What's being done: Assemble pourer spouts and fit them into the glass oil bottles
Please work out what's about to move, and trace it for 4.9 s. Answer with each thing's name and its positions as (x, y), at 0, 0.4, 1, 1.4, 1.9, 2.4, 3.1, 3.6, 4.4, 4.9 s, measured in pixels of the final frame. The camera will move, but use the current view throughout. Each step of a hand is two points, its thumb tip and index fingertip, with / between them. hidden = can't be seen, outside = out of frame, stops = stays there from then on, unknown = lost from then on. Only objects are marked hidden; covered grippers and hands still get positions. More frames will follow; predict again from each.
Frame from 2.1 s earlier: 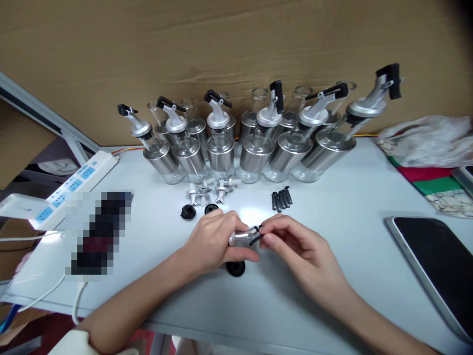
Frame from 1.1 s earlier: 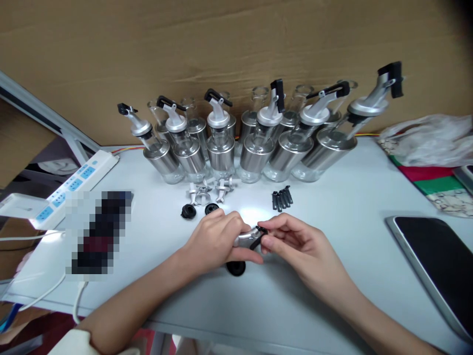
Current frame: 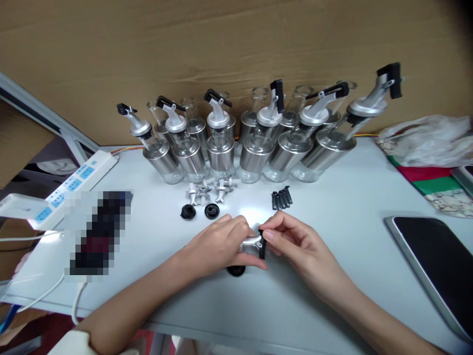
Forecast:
black spout lever: (262, 244) (262, 242) (259, 238) (258, 235) (261, 237) (259, 235) (263, 238) (262, 237) (259, 237) (258, 246)
left hand: (270, 271)/(251, 242) (270, 268)/(251, 239) (269, 268)/(248, 238) (269, 269)/(250, 234) (272, 277)/(251, 236) (265, 255)/(249, 237) (265, 255)/(251, 243) (259, 247)/(250, 245) (246, 238)/(248, 247) (255, 252)/(251, 252)
right hand: (261, 230)/(264, 236) (258, 232)/(255, 235) (260, 226)/(267, 238) (261, 228)/(261, 230) (263, 227)/(273, 238) (262, 229)/(262, 232) (265, 232)/(271, 237) (261, 233)/(269, 239) (265, 228)/(256, 233) (266, 232)/(266, 243)

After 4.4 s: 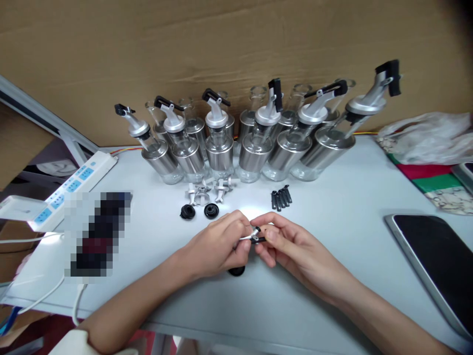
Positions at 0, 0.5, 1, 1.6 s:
silver pourer spout with black stopper: (250, 236) (250, 246) (252, 248) (268, 223)
black spout lever: (259, 237) (258, 246) (258, 251) (289, 224)
left hand: (246, 238)/(248, 247) (254, 252)/(250, 252) (258, 255)/(250, 253) (259, 245)/(262, 211)
right hand: (264, 228)/(256, 233) (265, 231)/(266, 243) (269, 235)/(271, 249) (306, 205)/(283, 219)

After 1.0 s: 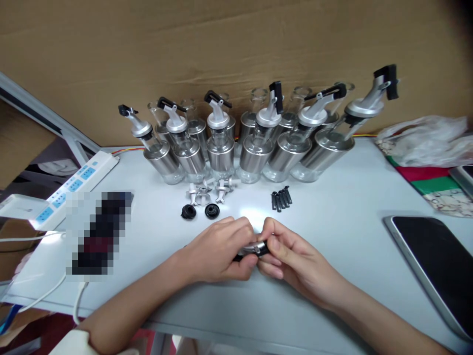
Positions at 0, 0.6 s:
silver pourer spout with black stopper: (253, 248) (269, 223)
black spout lever: (259, 250) (289, 223)
left hand: (259, 254)/(250, 253) (259, 244)/(263, 211)
right hand: (269, 234)/(272, 248) (306, 205)/(284, 218)

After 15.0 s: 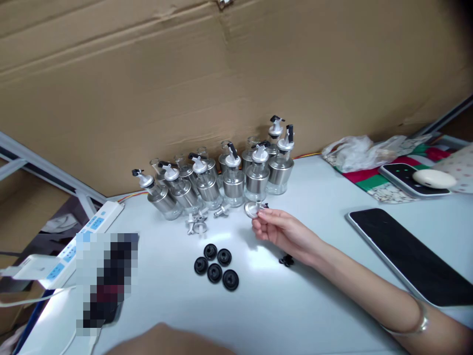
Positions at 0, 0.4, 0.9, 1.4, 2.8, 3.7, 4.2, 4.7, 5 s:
silver pourer spout: (253, 209) (251, 239) (235, 234) (233, 234) (240, 237) (243, 235) (245, 234) (248, 226) (249, 224)
black ribbed rubber stopper: (224, 257) (224, 257) (224, 257) (224, 257) (224, 257) (224, 257) (224, 257) (226, 258) (231, 243)
right hand: (255, 214)/(257, 222) (253, 237)/(260, 245) (265, 243)/(268, 246) (273, 258)/(275, 255) (248, 235)/(256, 235) (253, 232)/(239, 234) (256, 226)/(246, 228) (257, 215)/(252, 220) (258, 223)/(256, 222)

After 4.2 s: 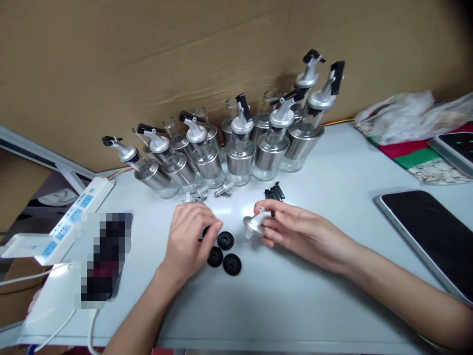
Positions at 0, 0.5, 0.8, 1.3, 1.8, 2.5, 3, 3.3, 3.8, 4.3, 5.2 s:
silver pourer spout: (255, 224) (258, 212) (259, 210) (256, 224) (259, 220) (258, 230) (259, 237) (258, 237) (257, 236) (246, 230) (249, 241)
black ribbed rubber stopper: (225, 240) (228, 243) (235, 229) (238, 225) (243, 224) (240, 229) (241, 237) (243, 237) (247, 239) (250, 239) (251, 251)
left hand: (217, 222)/(217, 228) (232, 249)/(231, 242) (235, 236)/(236, 229) (232, 227)/(229, 219) (238, 229)/(238, 224) (234, 228)/(245, 210) (235, 237)/(255, 229) (237, 236)/(254, 232) (241, 242)/(252, 238) (253, 249)/(240, 247) (249, 260)/(240, 258)
right hand: (271, 214)/(255, 214) (272, 199)/(263, 205) (272, 209)/(268, 207) (267, 225)/(265, 223) (265, 222)/(266, 218) (263, 235)/(270, 234) (261, 242)/(269, 241) (261, 242)/(267, 243) (261, 234)/(260, 238) (257, 245)/(249, 230) (260, 259)/(247, 245)

